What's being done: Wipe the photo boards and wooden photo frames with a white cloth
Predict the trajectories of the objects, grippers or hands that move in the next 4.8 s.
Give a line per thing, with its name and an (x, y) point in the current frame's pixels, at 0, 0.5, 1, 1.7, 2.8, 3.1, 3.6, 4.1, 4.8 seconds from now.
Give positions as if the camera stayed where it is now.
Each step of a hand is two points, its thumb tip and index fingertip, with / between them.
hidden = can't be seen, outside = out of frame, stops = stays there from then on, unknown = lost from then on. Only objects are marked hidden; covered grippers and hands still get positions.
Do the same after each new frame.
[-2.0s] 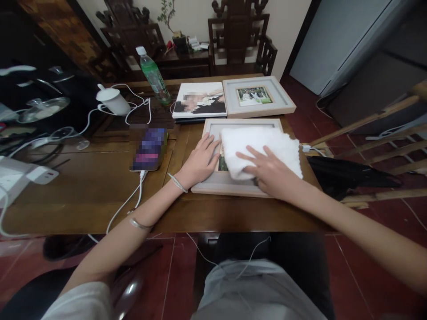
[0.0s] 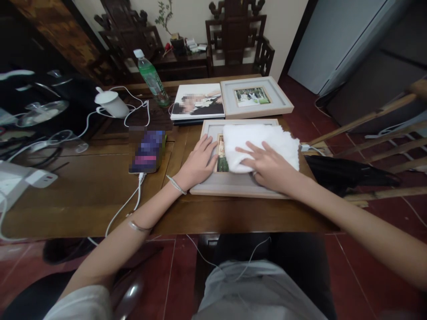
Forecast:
white cloth: (260, 148) (257, 172) (257, 149) (259, 146) (260, 141) (259, 149) (258, 146) (257, 156) (256, 157)
right hand: (258, 170)/(239, 166) (263, 197)/(236, 195) (256, 172)/(238, 169) (262, 166)/(241, 164) (262, 162)/(242, 160) (263, 170)/(243, 168) (260, 165)/(240, 163) (264, 178)/(241, 175) (262, 179)/(239, 177)

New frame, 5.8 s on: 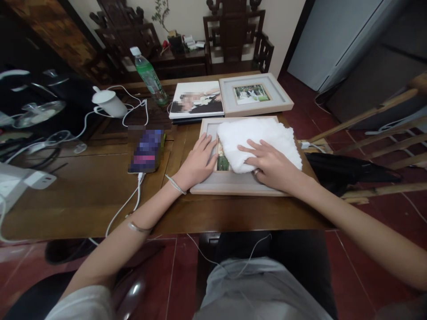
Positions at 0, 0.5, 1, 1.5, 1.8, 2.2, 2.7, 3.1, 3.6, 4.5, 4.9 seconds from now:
white cloth: (258, 146) (257, 132) (257, 170) (264, 121) (269, 158) (264, 146) (264, 139) (253, 158) (251, 131) (254, 124) (251, 151)
right hand: (259, 167)/(242, 165) (256, 152)/(239, 150) (261, 193)/(240, 191) (257, 143)/(247, 136) (266, 182)/(250, 177) (257, 167)/(243, 160) (254, 159)/(242, 153) (245, 177)/(231, 170) (240, 151)/(228, 145) (247, 146)/(237, 141) (242, 173)/(234, 171)

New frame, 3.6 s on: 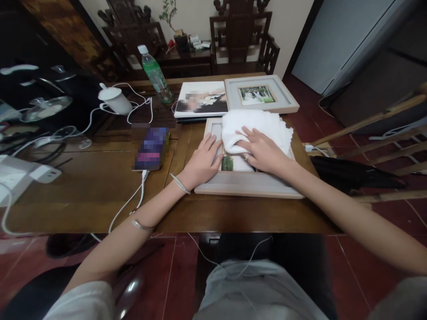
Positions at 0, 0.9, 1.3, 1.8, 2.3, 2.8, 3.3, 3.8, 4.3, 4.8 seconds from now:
white cloth: (256, 132) (259, 125) (256, 153) (259, 131) (257, 146) (256, 150) (254, 140) (255, 144) (257, 154) (265, 136)
right hand: (244, 152)/(232, 145) (251, 147)/(241, 142) (246, 175)/(237, 171) (249, 148)/(242, 144) (250, 168)/(239, 163) (251, 172)/(238, 166) (249, 161)/(237, 158) (251, 163)/(240, 159) (251, 175)/(241, 172) (255, 155)/(245, 148)

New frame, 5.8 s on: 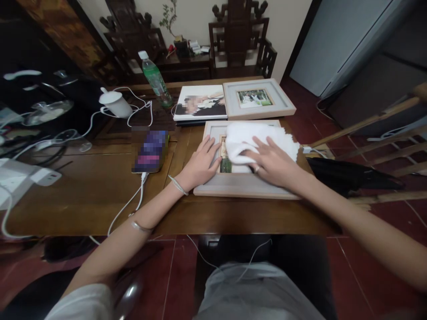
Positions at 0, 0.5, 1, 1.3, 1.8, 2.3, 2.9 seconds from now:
white cloth: (261, 144) (258, 154) (240, 141) (237, 136) (293, 165) (274, 129) (260, 163)
left hand: (220, 159)/(221, 145) (219, 156)/(220, 145) (216, 144)/(217, 132) (216, 144)/(216, 130) (222, 155)/(220, 142) stops
right hand: (252, 162)/(240, 155) (248, 175)/(235, 172) (233, 163)/(220, 157) (228, 158)/(215, 152) (287, 187)/(271, 187) (270, 149)/(257, 146) (256, 184)/(239, 178)

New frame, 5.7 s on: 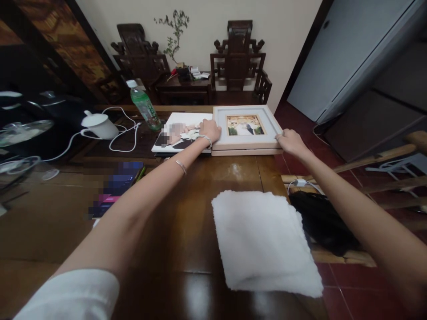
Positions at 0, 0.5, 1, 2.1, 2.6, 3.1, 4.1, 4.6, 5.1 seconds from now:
white cloth: (264, 241) (260, 224) (258, 205) (294, 222) (319, 216) (346, 208) (255, 214) (250, 170) (254, 224)
white wedding portrait photo board: (184, 132) (184, 132) (184, 131) (138, 153) (163, 246) (199, 240) (203, 218) (210, 205) (210, 205)
left hand: (220, 128)/(214, 128) (195, 150)/(195, 151) (188, 143)/(190, 144) (97, 165)/(102, 156) (99, 264)/(119, 234) (149, 246)/(166, 222) (171, 218)/(154, 230) (176, 203)/(192, 187) (191, 207)/(195, 183)
right hand: (279, 136)/(280, 135) (274, 281)/(249, 275) (233, 250)/(231, 240) (374, 282)/(352, 284) unknown

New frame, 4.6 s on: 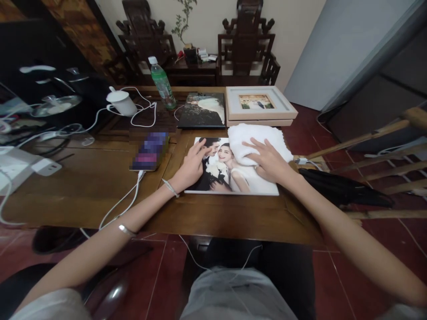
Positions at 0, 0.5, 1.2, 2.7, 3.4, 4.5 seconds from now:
white cloth: (259, 145) (260, 187) (263, 160) (258, 149) (264, 186) (259, 168)
left hand: (201, 162)/(213, 151) (216, 163)/(217, 147) (214, 165)/(215, 148) (217, 163)/(215, 147) (213, 160)/(215, 147) (211, 159)/(215, 147)
right hand: (260, 164)/(243, 160) (269, 214)/(255, 219) (266, 182)/(248, 180) (267, 167)/(248, 163) (274, 213)/(259, 218) (267, 191)/(249, 190)

